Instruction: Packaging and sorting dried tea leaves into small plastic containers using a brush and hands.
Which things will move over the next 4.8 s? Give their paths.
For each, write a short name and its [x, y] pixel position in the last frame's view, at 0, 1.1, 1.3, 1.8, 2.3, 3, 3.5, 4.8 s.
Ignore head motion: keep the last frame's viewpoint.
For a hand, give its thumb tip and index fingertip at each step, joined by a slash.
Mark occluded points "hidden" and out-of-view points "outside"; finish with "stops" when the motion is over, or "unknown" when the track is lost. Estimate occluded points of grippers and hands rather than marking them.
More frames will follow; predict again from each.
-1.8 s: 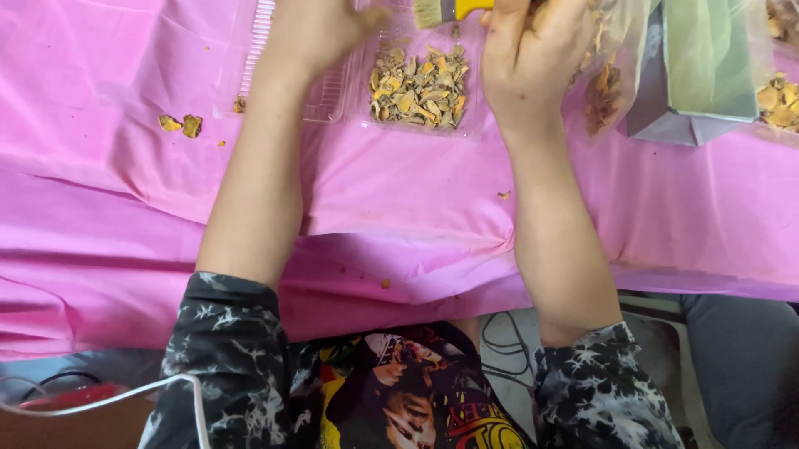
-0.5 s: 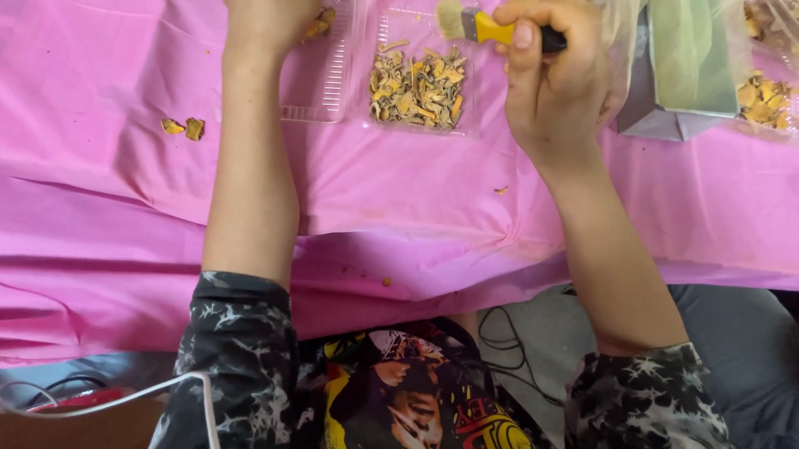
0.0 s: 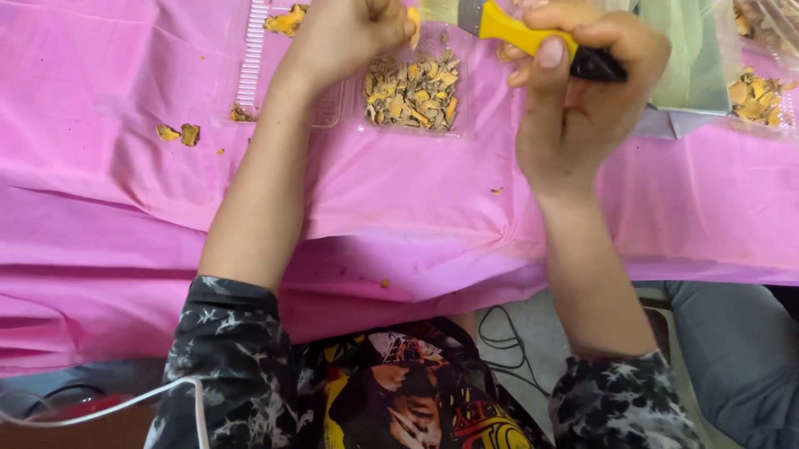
yellow and black paintbrush: [522, 36] [557, 60] [507, 67] [503, 79] [540, 100] [501, 85] [519, 89] [506, 94]
left hand: [412, 24]/[391, 36] [394, 68]/[399, 83] [406, 41]/[390, 40] [346, 20]/[323, 12] [389, 62]/[383, 70] [424, 10]/[424, 20] [320, 25]/[329, 5] [299, 12]/[292, 7]
right hand: [550, 48]/[570, 38] [615, 61]/[644, 67] [553, 72]/[571, 72] [540, 79]/[559, 74] [591, 99]/[613, 105] [541, 83]/[547, 76] [562, 99]/[583, 96] [540, 107]/[559, 98]

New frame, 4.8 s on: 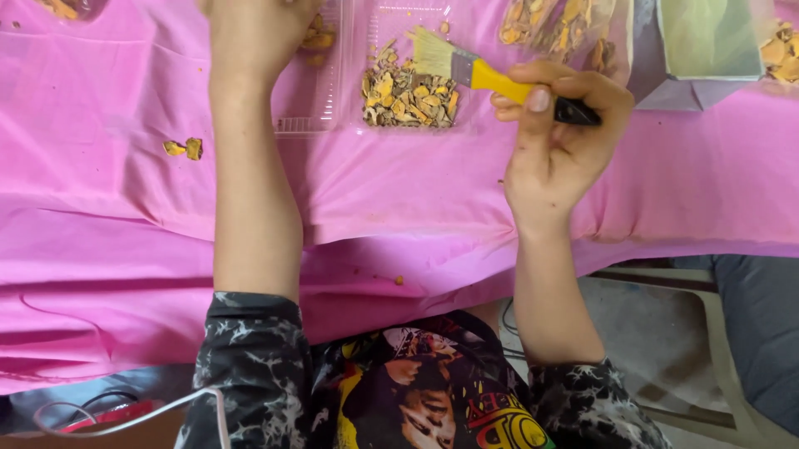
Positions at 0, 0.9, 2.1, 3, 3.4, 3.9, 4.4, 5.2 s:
yellow and black paintbrush: [503, 84] [529, 83] [552, 98] [541, 101] [563, 104] [521, 92] [519, 89] [550, 99]
narrow dried orange slice: hidden hidden [427, 109] [427, 109] [425, 92] [423, 67] hidden hidden
left hand: [292, 15]/[284, 10] [412, 30]/[415, 49] [393, 68]/[396, 83] [391, 60]/[384, 50] [409, 100]/[399, 91] [407, 47]/[428, 43] [326, 17]/[302, 14] [402, 75]/[404, 81]
right hand: [541, 94]/[562, 83] [572, 106]/[595, 103] [611, 111]/[634, 110] [594, 111]/[616, 110] [623, 110]/[646, 113] [565, 115]/[589, 107] [559, 100]/[581, 94] [609, 107]/[631, 106]

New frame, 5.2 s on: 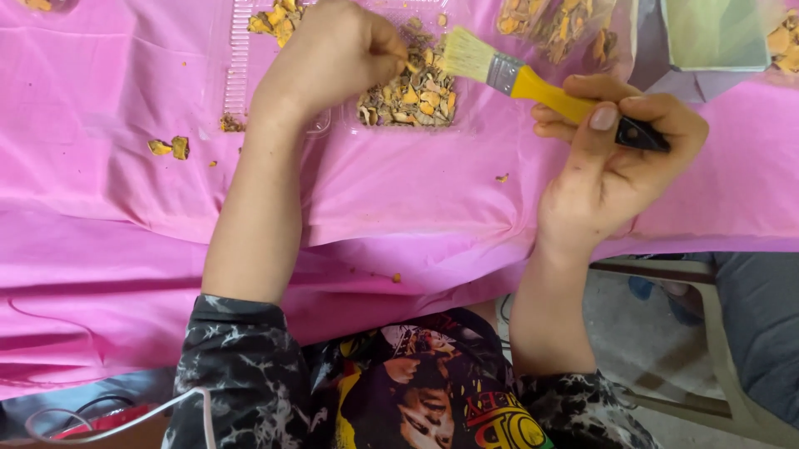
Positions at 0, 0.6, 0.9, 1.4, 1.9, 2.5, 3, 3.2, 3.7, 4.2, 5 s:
yellow and black paintbrush: [549, 96] [489, 95] [511, 102] [504, 107] [501, 94] [530, 103] [528, 97] [499, 84] [490, 96] [521, 104] [432, 91]
left hand: [394, 68]/[396, 74] [397, 14]/[374, 25] [304, 35]/[290, 32] [341, 69]/[357, 66] [403, 15]/[402, 3] [364, 40]/[354, 39] [396, 40]/[385, 54] [409, 12]/[413, 13] [334, 17]/[328, 9] [350, 75]/[362, 84] [357, 20]/[389, 12]
right hand: [612, 104]/[636, 103] [536, 125]/[559, 111] [555, 113]/[580, 107] [546, 118]/[572, 113] [555, 114]/[578, 107] [587, 124]/[613, 121] [588, 119]/[615, 117] [551, 106]/[573, 102] [539, 107]/[564, 102] [571, 114]/[596, 112] [467, 107]/[483, 94]

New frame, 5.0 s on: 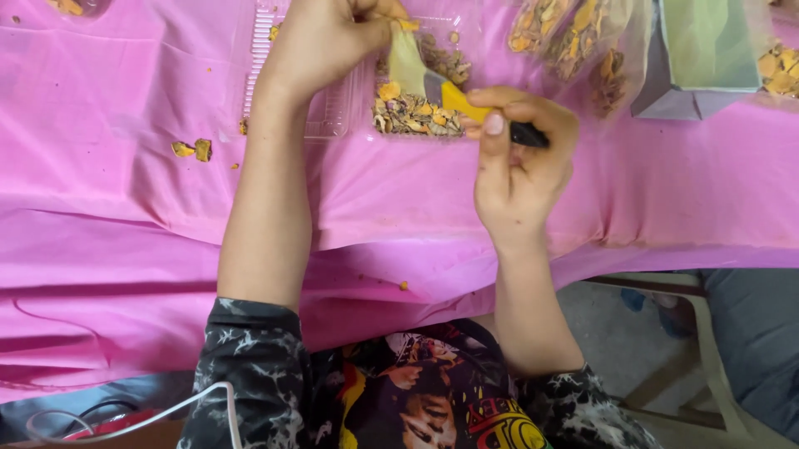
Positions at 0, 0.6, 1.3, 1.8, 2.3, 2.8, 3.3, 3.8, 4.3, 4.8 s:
yellow and black paintbrush: [464, 105] [542, 115] [517, 103] [546, 114] [556, 115] [537, 99] [546, 116] [553, 117] [516, 100] [547, 114]
dried yellow slice: [390, 91] [401, 66] [417, 34] hidden hidden hidden hidden hidden hidden hidden
dried yellow slice: hidden hidden hidden hidden [441, 90] [445, 40] hidden hidden hidden hidden
left hand: [384, 38]/[415, 31] [395, 90]/[384, 80] [408, 42]/[401, 59] [395, 59]/[383, 42] [419, 87]/[425, 93] [446, 44]/[432, 58] [320, 62]/[335, 46] [353, 107]/[379, 108] [415, 62]/[407, 68] [367, 83]/[370, 59]
right hand: [499, 121]/[512, 109] [595, 125]/[621, 126] [548, 146]/[570, 134] [592, 130]/[611, 129] [606, 127]/[626, 128] [574, 127]/[593, 122] [592, 129]/[614, 128] [599, 127]/[624, 127] [558, 125]/[578, 120] [596, 130]/[619, 128]

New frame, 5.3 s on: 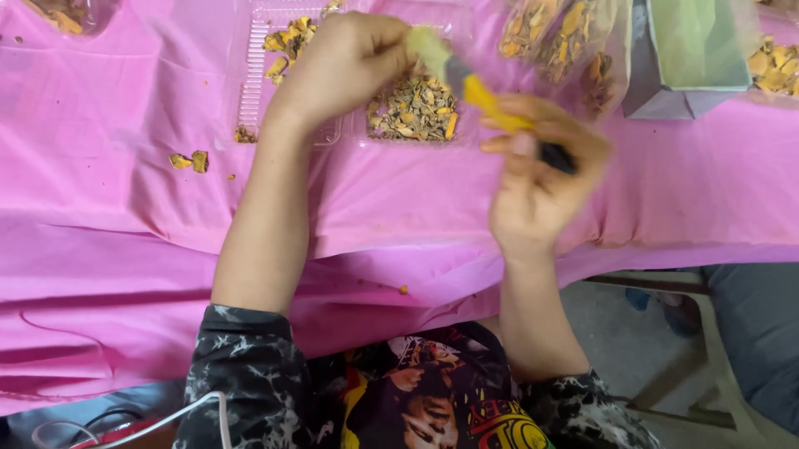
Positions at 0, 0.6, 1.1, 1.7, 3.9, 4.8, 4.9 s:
yellow and black paintbrush: [489, 104] [524, 105] [531, 109] [503, 107] [545, 113] [522, 96] [488, 117]
dried yellow slice: hidden hidden hidden hidden hidden [429, 55] [411, 28]
left hand: [398, 54]/[397, 71] [325, 34]/[340, 18] [423, 77]/[403, 92] [427, 49]/[435, 62] [456, 98]/[434, 52] [432, 37]/[432, 34] [410, 23]/[391, 23]
right hand: [528, 136]/[524, 131] [565, 130]/[585, 123] [576, 127]/[596, 125] [554, 114]/[574, 114] [596, 130]/[615, 131] [563, 122]/[581, 119] [535, 122]/[556, 118]

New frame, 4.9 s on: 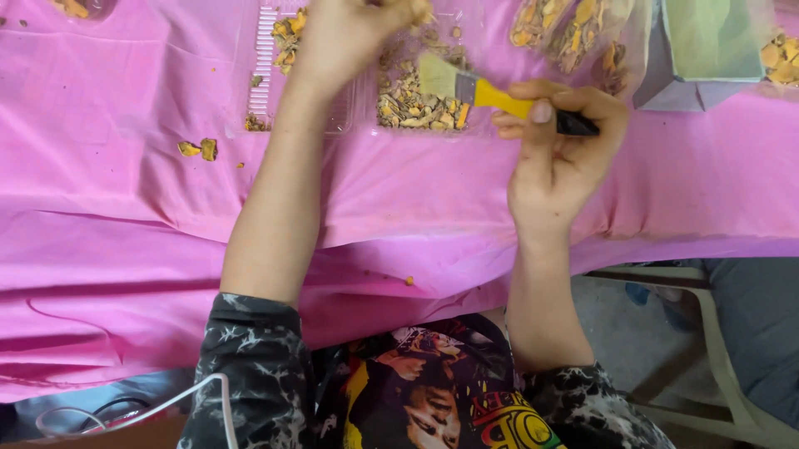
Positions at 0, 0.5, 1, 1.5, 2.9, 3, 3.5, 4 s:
yellow and black paintbrush: [504, 101] [566, 98] [518, 82] [526, 94] [509, 100] [531, 93] [505, 92] [527, 92]
left hand: [423, 8]/[403, 7] [469, 93]/[449, 65] [439, 28]/[425, 45] [310, 6]/[294, 18] [439, 17]/[441, 22] [442, 12]/[446, 22] [419, 25]/[448, 18] outside
right hand: [553, 106]/[574, 103] [619, 114]/[639, 116] [555, 98]/[563, 89] [568, 107]/[587, 100] [547, 112]/[565, 103] [574, 114]/[596, 110] [538, 119]/[553, 107] [570, 112]/[592, 108]

